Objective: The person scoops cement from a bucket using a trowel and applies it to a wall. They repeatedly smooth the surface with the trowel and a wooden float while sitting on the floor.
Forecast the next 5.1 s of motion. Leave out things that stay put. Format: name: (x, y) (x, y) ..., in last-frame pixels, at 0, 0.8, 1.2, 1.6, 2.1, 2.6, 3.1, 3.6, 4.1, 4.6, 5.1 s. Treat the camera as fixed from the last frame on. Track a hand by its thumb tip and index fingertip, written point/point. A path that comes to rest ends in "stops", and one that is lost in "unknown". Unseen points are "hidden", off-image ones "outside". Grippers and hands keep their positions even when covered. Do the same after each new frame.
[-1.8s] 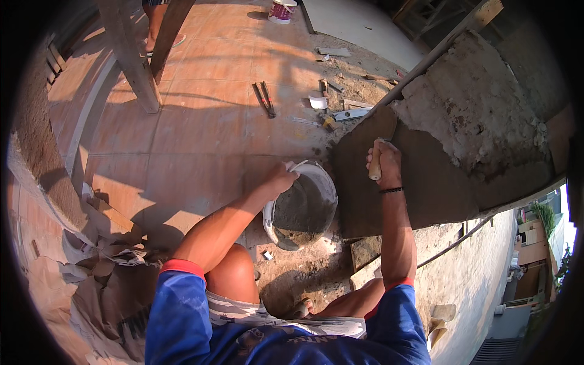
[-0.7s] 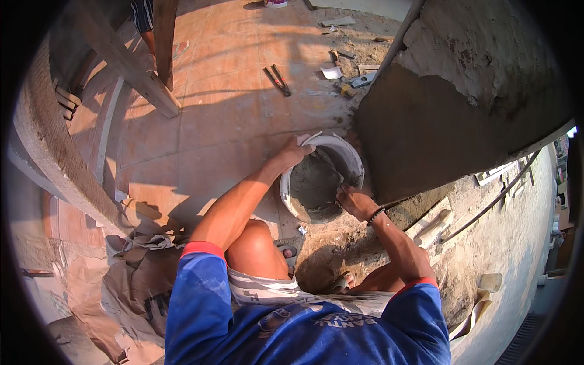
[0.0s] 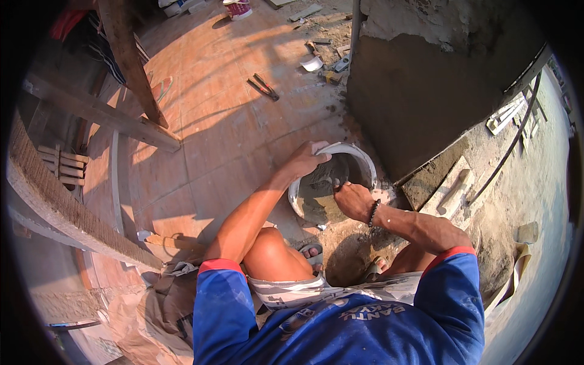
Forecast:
white plastic cement bucket: (331, 183) (339, 187) (338, 182) (332, 178) (293, 144) (291, 146) (290, 149) (291, 151) (296, 149) stops
wooden-handled trowel: (332, 183) (353, 193) (341, 196) (336, 198) (349, 124) (354, 101) (368, 70) (394, 63) (353, 102) (358, 79) (387, 72)
left hand: (330, 158)/(330, 149) (345, 159)/(346, 153) (341, 155)/(342, 149) (325, 145)/(323, 140) (275, 128)/(273, 124) (280, 130)/(279, 124) (279, 131)/(276, 126) (286, 131)/(283, 124) (289, 130)/(286, 124) (289, 133)/(286, 125) (293, 134)/(290, 125)
right hand: (343, 201)/(345, 200) (367, 196)/(369, 196) (358, 208)/(346, 196) (348, 216)/(342, 200) (355, 156)/(354, 135) (349, 103)/(351, 97) (367, 67)/(366, 69) (408, 63)/(397, 59) (351, 107)/(350, 102) (356, 81)/(356, 81) (393, 79)/(386, 71)

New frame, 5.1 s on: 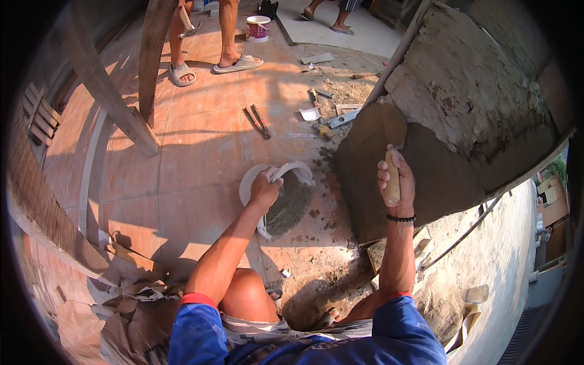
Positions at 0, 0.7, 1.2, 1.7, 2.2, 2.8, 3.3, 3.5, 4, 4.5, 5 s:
wooden-handled trowel: (391, 150) (393, 173) (353, 160) (345, 174) (340, 174) (326, 197) (316, 171) (319, 171) (323, 194) (329, 186) (332, 167)
left hand: (282, 180)/(281, 171) (275, 181)/(277, 172) (279, 183)/(280, 174) (276, 182)/(276, 174) (280, 185)/(281, 176) (273, 180)/(273, 171) (256, 178)/(256, 170) (256, 176)/(253, 168) (257, 177)/(257, 170) (260, 178)/(260, 170) (264, 181)/(264, 173)
right hand: (394, 157)/(389, 147) (389, 183)/(385, 177) (351, 161)/(346, 163) (341, 173)/(340, 178) (333, 182)/(334, 183) (322, 202)/(324, 201) (305, 177)/(311, 178) (308, 176)/(314, 176) (314, 204)/(318, 202) (319, 193)/(324, 193) (324, 176)/(331, 172)

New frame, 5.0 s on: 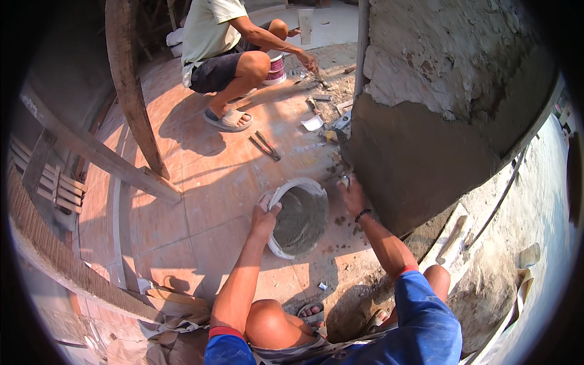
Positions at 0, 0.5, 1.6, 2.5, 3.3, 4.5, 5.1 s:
white plastic cement bucket: (296, 217) (296, 219) (298, 222) (331, 228) (332, 236) (337, 244) (331, 231)
wooden-handled trowel: (346, 171) (362, 170) (405, 181) (390, 210) (364, 243) (353, 249) (340, 262)
left hand: (279, 205)/(279, 196) (282, 204)/(282, 196) (288, 209)/(287, 199) (320, 208)/(318, 197) (316, 214)/(313, 200) (341, 223)/(343, 212) (317, 203)/(317, 195)
right hand: (340, 182)/(347, 176) (349, 180)/(351, 178) (393, 197)/(393, 191) (385, 232)/(385, 225) (373, 262)/(373, 250) (366, 262)/(364, 255) (355, 268)/(349, 267)

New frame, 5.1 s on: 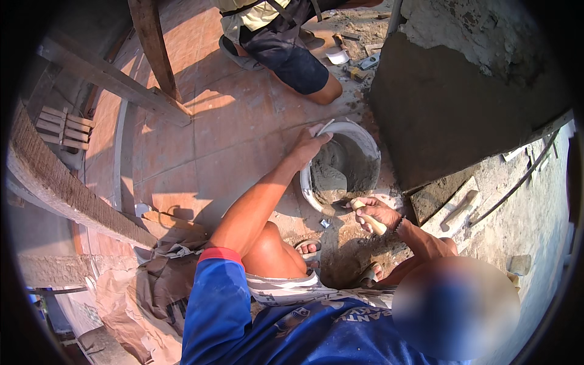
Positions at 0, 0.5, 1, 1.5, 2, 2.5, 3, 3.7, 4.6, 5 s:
white plastic cement bucket: (340, 167) (341, 177) (341, 175) (341, 171) (363, 129) (365, 133) (363, 139) (368, 149) (370, 157) (369, 159)
wooden-handled trowel: (345, 201) (371, 186) (349, 190) (342, 184) (380, 160) (454, 147) (510, 151) (458, 150) (517, 170) (506, 214)
left hand: (330, 135)/(331, 127) (343, 148)/(343, 142) (336, 142)/(334, 135) (335, 138)/(337, 132) (328, 100)/(332, 95) (334, 105)/(336, 94) (339, 110)/(342, 103) (350, 117)/(353, 110) (355, 125)/(358, 122) (353, 128)/(356, 125)
right hand: (359, 211)/(353, 208) (396, 204)/(386, 185) (370, 201)/(360, 189) (359, 203)/(352, 188) (394, 194)/(396, 173) (431, 207)/(454, 178) (496, 196)/(503, 166) (444, 187)/(454, 165) (506, 229)/(506, 187) (488, 262)/(499, 232)

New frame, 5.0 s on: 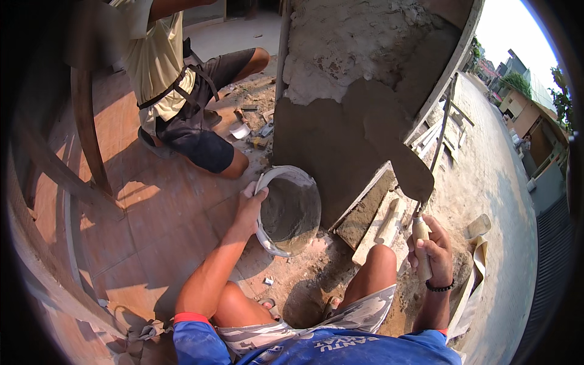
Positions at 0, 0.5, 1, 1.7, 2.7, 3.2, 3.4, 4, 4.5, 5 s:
wooden-handled trowel: (417, 199) (403, 158) (408, 189) (430, 155) (305, 204) (302, 206) (284, 211) (296, 231) (304, 227) (289, 209)
left hand: (266, 189)/(268, 186) (260, 189)/(262, 180) (257, 193)/(258, 189) (254, 195)/(256, 189) (259, 194)/(261, 182) (252, 193)/(255, 181) (265, 189)/(267, 177) (273, 198)/(274, 185) (266, 192)/(268, 181) (267, 196)/(269, 186)
right hand: (419, 241)/(419, 216) (405, 191)/(398, 169) (406, 232)/(402, 205) (424, 197)/(422, 171) (318, 229)/(313, 207) (327, 227)/(323, 215) (308, 239)/(301, 218) (320, 241)/(310, 229) (331, 241)/(319, 228) (312, 227)/(306, 212)

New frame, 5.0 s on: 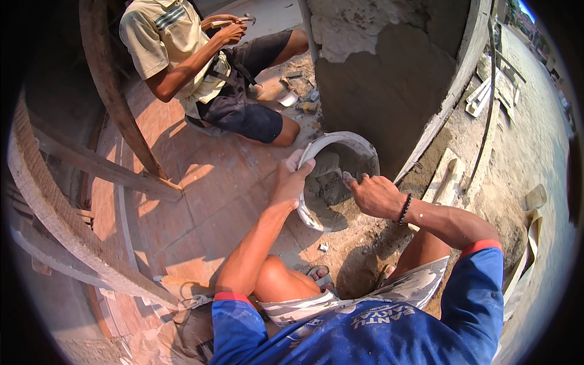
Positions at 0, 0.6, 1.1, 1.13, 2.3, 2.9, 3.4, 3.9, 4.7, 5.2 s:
white plastic cement bucket: (336, 182) (329, 158) (330, 164) (328, 167) (337, 172) (343, 174) (336, 173) (328, 151) (328, 153) (329, 156)
wooden-handled trowel: (338, 173) (336, 163) (347, 182) (346, 185) (354, 185) (369, 179) (342, 209) (375, 161) (451, 86) (509, 103)
left hand: (312, 162)/(314, 151) (303, 154)/(298, 144) (308, 154)/(304, 145) (306, 156)/(303, 146) (311, 165)/(311, 151) (326, 163)/(328, 148) (323, 160)/(324, 146) (291, 143)/(288, 129) (293, 142)/(293, 131) (298, 145)/(299, 135)
right hand: (361, 191)/(356, 176) (350, 188)/(348, 175) (365, 201)/(365, 192) (365, 202)/(365, 193) (374, 201)/(370, 198) (386, 185)/(379, 173) (359, 234)/(351, 212) (392, 204)/(389, 171) (469, 125)/(458, 101) (526, 162)/(515, 129)

